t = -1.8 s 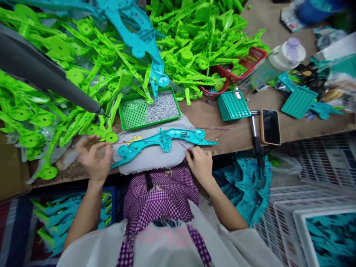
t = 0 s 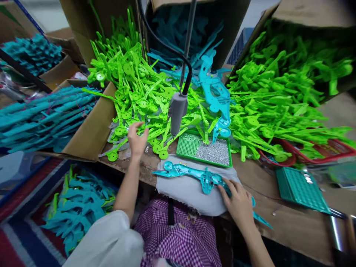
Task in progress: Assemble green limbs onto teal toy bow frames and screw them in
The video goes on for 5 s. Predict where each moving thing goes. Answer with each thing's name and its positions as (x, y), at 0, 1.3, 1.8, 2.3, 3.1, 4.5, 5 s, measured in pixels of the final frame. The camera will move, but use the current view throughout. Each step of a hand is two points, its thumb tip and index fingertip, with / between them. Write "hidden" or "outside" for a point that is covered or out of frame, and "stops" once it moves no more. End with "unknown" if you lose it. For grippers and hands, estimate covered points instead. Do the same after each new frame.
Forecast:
green plastic bow limb: hidden (134, 161) (131, 167) (131, 163) (157, 170) (171, 165) (170, 168)
translucent plastic insert: hidden hidden hidden hidden hidden (168, 141) (167, 156)
left hand: (147, 125)/(143, 121) (146, 171)/(136, 169) (145, 179)/(133, 177) (145, 172)/(133, 172) (167, 185)/(157, 180) (151, 147)/(161, 142) (160, 163)/(162, 159)
right hand: (220, 186)/(222, 177) (156, 167)/(157, 166) (156, 168)/(156, 168) (239, 178)/(242, 190) (172, 160)/(167, 154) (176, 171)/(173, 171) (173, 169)/(171, 167)

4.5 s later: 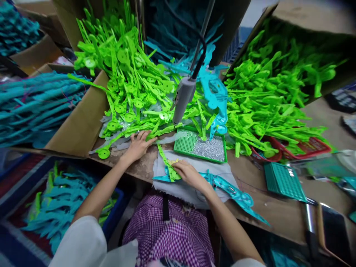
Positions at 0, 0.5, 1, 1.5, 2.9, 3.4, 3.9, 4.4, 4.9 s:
teal toy bow frame: (209, 180) (209, 180) (211, 186) (209, 185) (223, 193) (228, 194) (221, 191) (210, 190) (207, 187)
green plastic bow limb: (167, 165) (166, 168) (165, 166) (162, 168) (168, 167) (168, 167) (168, 165) (159, 164) (159, 164)
translucent plastic insert: (165, 139) (164, 155) (168, 151) stops
left hand: (147, 146)/(157, 141) (156, 163)/(158, 158) (167, 189)/(166, 177) (166, 189)/(167, 175) (230, 177)/(228, 175) (229, 199)/(237, 189) (178, 177)/(179, 176) (139, 155)/(137, 154) (134, 157)/(132, 152)
right hand: (173, 171)/(169, 171) (170, 169)/(167, 167) (175, 172)/(171, 171) (172, 174)/(169, 173) (262, 203)/(256, 204) (251, 198)/(246, 201) (220, 201)/(214, 193) (200, 191)/(197, 186) (196, 187)/(194, 182)

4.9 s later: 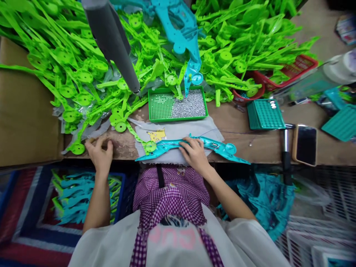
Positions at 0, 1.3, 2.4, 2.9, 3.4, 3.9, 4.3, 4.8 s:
teal toy bow frame: (189, 145) (196, 144) (194, 144) (194, 145) (192, 144) (196, 142) stops
green plastic bow limb: hidden hidden hidden hidden hidden (197, 99) (232, 118) (245, 136)
left hand: (110, 142)/(106, 137) (190, 144)/(189, 142) (188, 146)/(186, 148) (182, 144)/(181, 146) (175, 144)/(176, 145) (177, 139)/(176, 128) (236, 134)/(227, 125) (217, 153)/(222, 139)
right hand: (180, 148)/(178, 144) (257, 134)/(255, 136) unknown

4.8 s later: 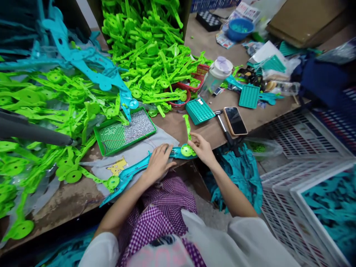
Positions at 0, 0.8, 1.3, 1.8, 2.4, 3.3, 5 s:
teal toy bow frame: (156, 159) (152, 162) (153, 160) (154, 159) (154, 159) (149, 160) (148, 165)
green plastic bow limb: (189, 137) (184, 136) (182, 133) (189, 134) (187, 134) (184, 132) (183, 138)
left hand: (175, 161)/(174, 146) (166, 160)/(167, 150) (168, 158)/(169, 149) (168, 158)/(170, 149) (168, 158)/(169, 149) (159, 172)/(159, 160) (120, 183)/(124, 177)
right hand: (186, 141)/(187, 134) (183, 140)/(181, 139) (184, 139)/(184, 139) (187, 139)/(187, 139) (185, 139)/(184, 140) (174, 144)/(172, 145) (220, 123)/(222, 119)

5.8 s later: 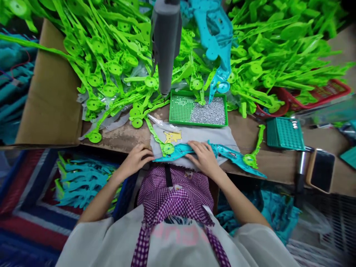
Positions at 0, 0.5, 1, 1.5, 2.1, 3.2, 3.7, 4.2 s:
translucent plastic insert: (163, 124) (163, 124) (163, 124) (156, 122) (174, 102) (183, 105) stops
green plastic bow limb: (149, 111) (149, 111) (149, 111) (149, 111) (149, 111) (145, 114) (135, 118) (132, 120)
left hand: (153, 158)/(153, 154) (146, 136)/(144, 137) (155, 152)/(157, 147) (153, 148)/(157, 147) (153, 142)/(154, 140) (138, 129)/(141, 125) (139, 127)/(143, 123) (143, 131)/(146, 128)
right hand: (186, 155)/(185, 143) (187, 155)/(186, 143) (154, 151)/(153, 148) (164, 129)/(159, 124) (164, 119)/(159, 110) (152, 126)/(153, 127) (148, 125)/(149, 127) (147, 125)/(149, 128)

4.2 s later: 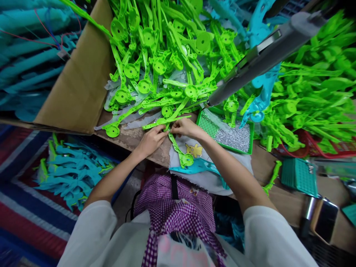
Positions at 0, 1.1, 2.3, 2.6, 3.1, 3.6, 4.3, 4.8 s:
green plastic bow limb: (178, 149) (178, 148) (178, 150) (178, 150) (173, 142) (174, 143) (174, 143) (171, 141)
right hand: (170, 131)/(172, 134) (169, 134)/(173, 135) (174, 133)/(174, 135) (175, 133)/(174, 135) (174, 145)/(168, 142) (176, 146)/(171, 142) stops

